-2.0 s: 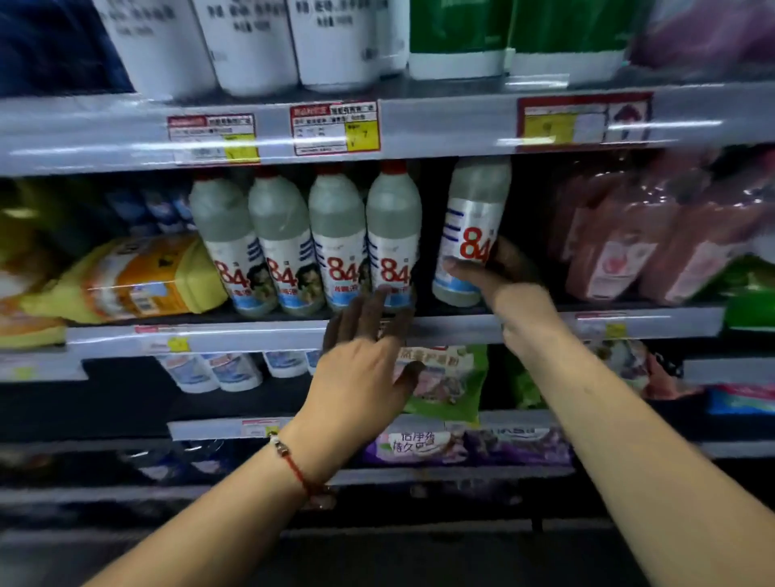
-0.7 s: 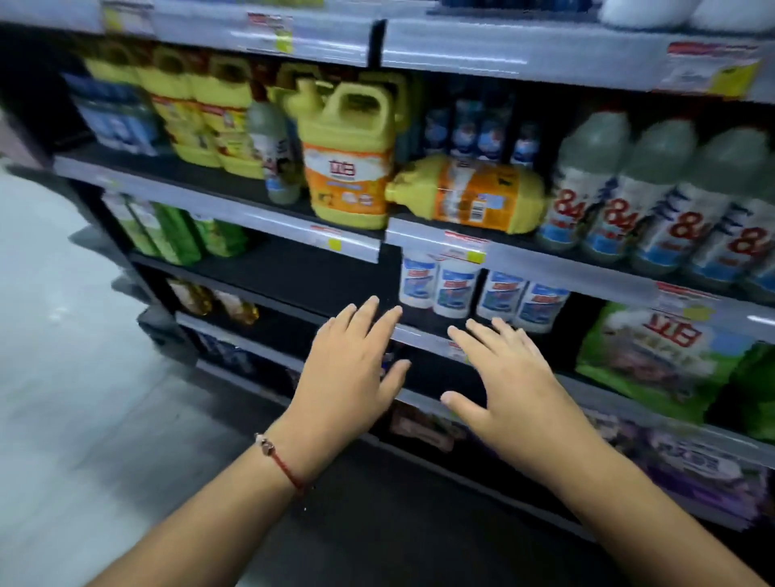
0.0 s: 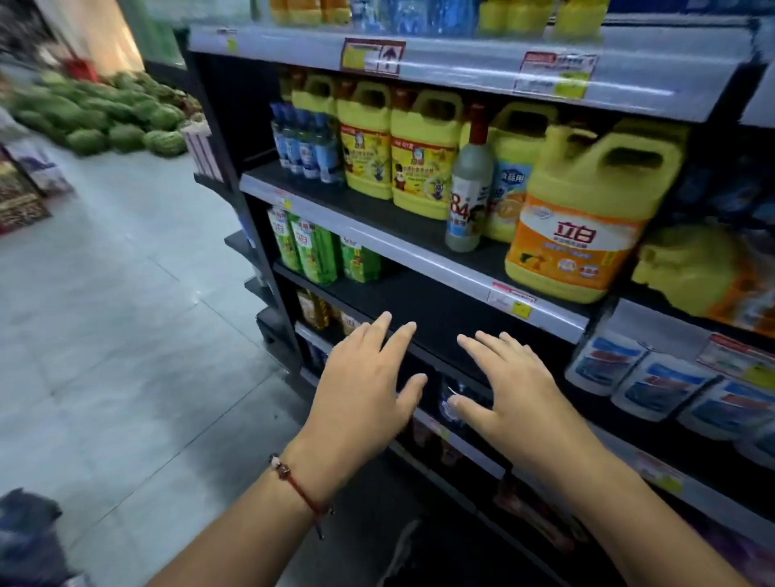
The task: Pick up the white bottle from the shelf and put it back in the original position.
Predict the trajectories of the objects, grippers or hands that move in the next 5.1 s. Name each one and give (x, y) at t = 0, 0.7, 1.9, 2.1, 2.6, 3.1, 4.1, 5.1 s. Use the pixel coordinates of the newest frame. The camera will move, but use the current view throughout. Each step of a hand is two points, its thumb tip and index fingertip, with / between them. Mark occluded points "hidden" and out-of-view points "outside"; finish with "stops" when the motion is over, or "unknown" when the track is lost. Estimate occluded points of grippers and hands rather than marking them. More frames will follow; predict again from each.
white 84 disinfectant bottle with red cap: (470, 184) (471, 188) (310, 357) (331, 383) outside hidden hidden outside
left hand: (422, 374)/(410, 320) (474, 224)/(466, 203) (336, 337)/(352, 366) (353, 376)/(371, 395) outside unknown
right hand: (447, 387)/(458, 320) (440, 303)/(456, 271) (288, 390)/(318, 380) (306, 418)/(339, 411) outside outside unknown

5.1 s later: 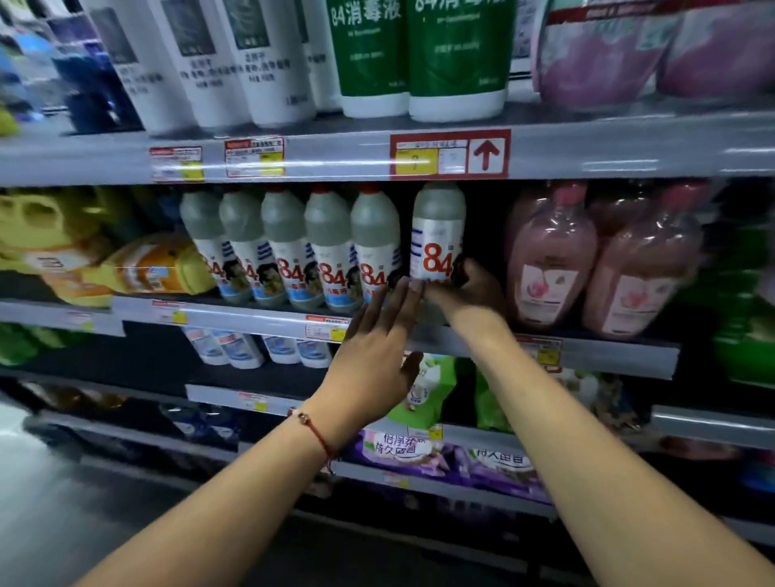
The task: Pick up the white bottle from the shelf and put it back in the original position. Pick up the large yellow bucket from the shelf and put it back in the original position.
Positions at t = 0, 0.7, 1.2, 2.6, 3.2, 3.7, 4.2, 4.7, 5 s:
white 84 disinfectant bottle with red cap: (436, 244) (425, 250) (421, 267) stops
large yellow detergent jug with orange label: (155, 266) (155, 266) (155, 266) (155, 266) (155, 266) (155, 266) (193, 265) (171, 272) (174, 274)
left hand: (419, 352)/(414, 279) (352, 373)/(346, 318) (191, 368)/(190, 313) outside (6, 306)/(10, 303) (67, 295)/(81, 255) (107, 267)/(113, 265) (82, 261)/(85, 261) (86, 262)/(95, 266)
right hand: (414, 287)/(433, 270) (393, 306)/(444, 263) (222, 356)/(257, 296) outside outside/(16, 305) (118, 296)/(104, 297) (154, 284)/(176, 303) (151, 278)/(140, 297) (148, 275)/(138, 291)

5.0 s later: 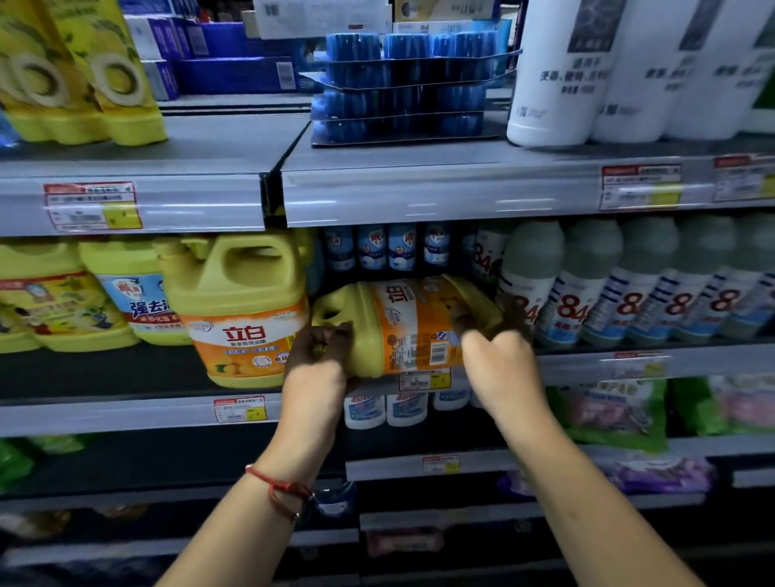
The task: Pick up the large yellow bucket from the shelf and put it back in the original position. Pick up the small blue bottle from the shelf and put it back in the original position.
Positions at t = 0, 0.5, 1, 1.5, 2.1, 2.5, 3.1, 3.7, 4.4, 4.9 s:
large yellow detergent jug with orange label: (406, 324) (408, 339) (416, 388) (340, 494) outside (165, 573) (43, 429) (126, 312) stops
left hand: (342, 325)/(344, 329) (357, 330)/(336, 342) (359, 425)/(321, 412) (263, 512)/(289, 480) outside/(193, 582) outside/(16, 574) (16, 501)/outside (86, 357)/(78, 305) outside outside
right hand: (467, 332)/(469, 355) (488, 317)/(483, 344) (507, 353)/(476, 365) (393, 553)/(373, 492) outside/(228, 565) (198, 548)/(191, 555) (29, 466)/(92, 421) (124, 375)/(142, 374) outside outside

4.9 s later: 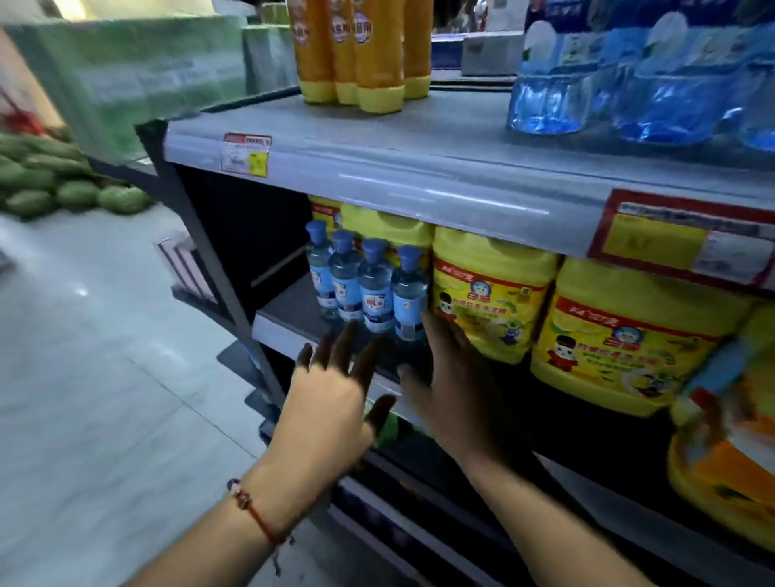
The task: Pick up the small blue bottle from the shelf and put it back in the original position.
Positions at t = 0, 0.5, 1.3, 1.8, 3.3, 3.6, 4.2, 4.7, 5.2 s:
small blue bottle: (411, 298) (408, 296) outside outside outside outside outside stops
left hand: (389, 400)/(370, 339) (376, 375)/(364, 331) (348, 512)/(399, 560) outside outside outside outside outside (342, 465)/(330, 420)
right hand: (399, 364)/(422, 298) (392, 312)/(422, 279) outside/(391, 575) outside outside outside outside outside (375, 478)/(399, 402)

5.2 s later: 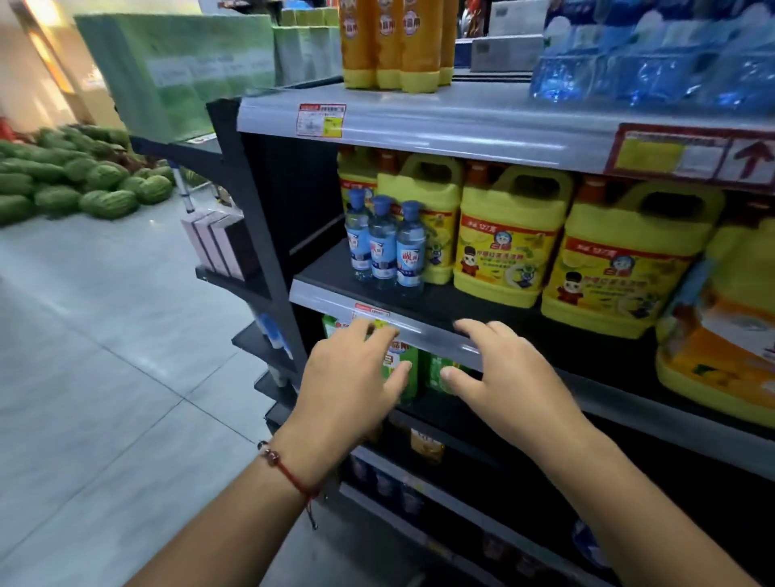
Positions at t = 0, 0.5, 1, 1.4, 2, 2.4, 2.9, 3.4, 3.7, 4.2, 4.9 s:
small blue bottle: (411, 249) (412, 246) (386, 255) (389, 377) (500, 564) outside outside outside outside outside outside
left hand: (406, 366)/(391, 336) (384, 294)/(383, 281) (378, 252)/(376, 227) (402, 341)/(413, 366) (536, 507)/(550, 547) outside outside outside outside outside outside
right hand: (441, 363)/(452, 312) (395, 256)/(424, 228) (366, 263)/(394, 242) (360, 378)/(410, 340) outside/(466, 586) outside outside outside outside outside outside

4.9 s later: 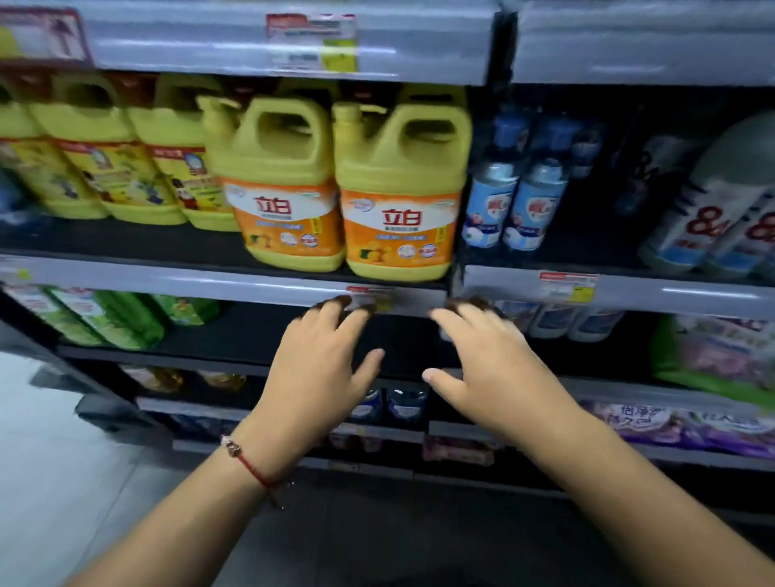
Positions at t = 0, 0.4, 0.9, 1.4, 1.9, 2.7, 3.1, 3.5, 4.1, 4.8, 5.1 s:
small blue bottle: (12, 200) (12, 200) (12, 200) (12, 200) (9, 185) (0, 223) outside outside outside (523, 453) (620, 321)
left hand: (376, 355)/(361, 315) (169, 413)/(156, 359) outside outside outside outside outside/(17, 302) (29, 405)/(62, 453) outside (524, 421)/(562, 386) (559, 333)/(574, 278)
right hand: (419, 363)/(427, 301) (183, 423)/(200, 345) (17, 389)/(33, 326) outside/(5, 246) outside/(20, 201) outside outside outside outside (476, 465)/(510, 442) (581, 334)/(602, 323)

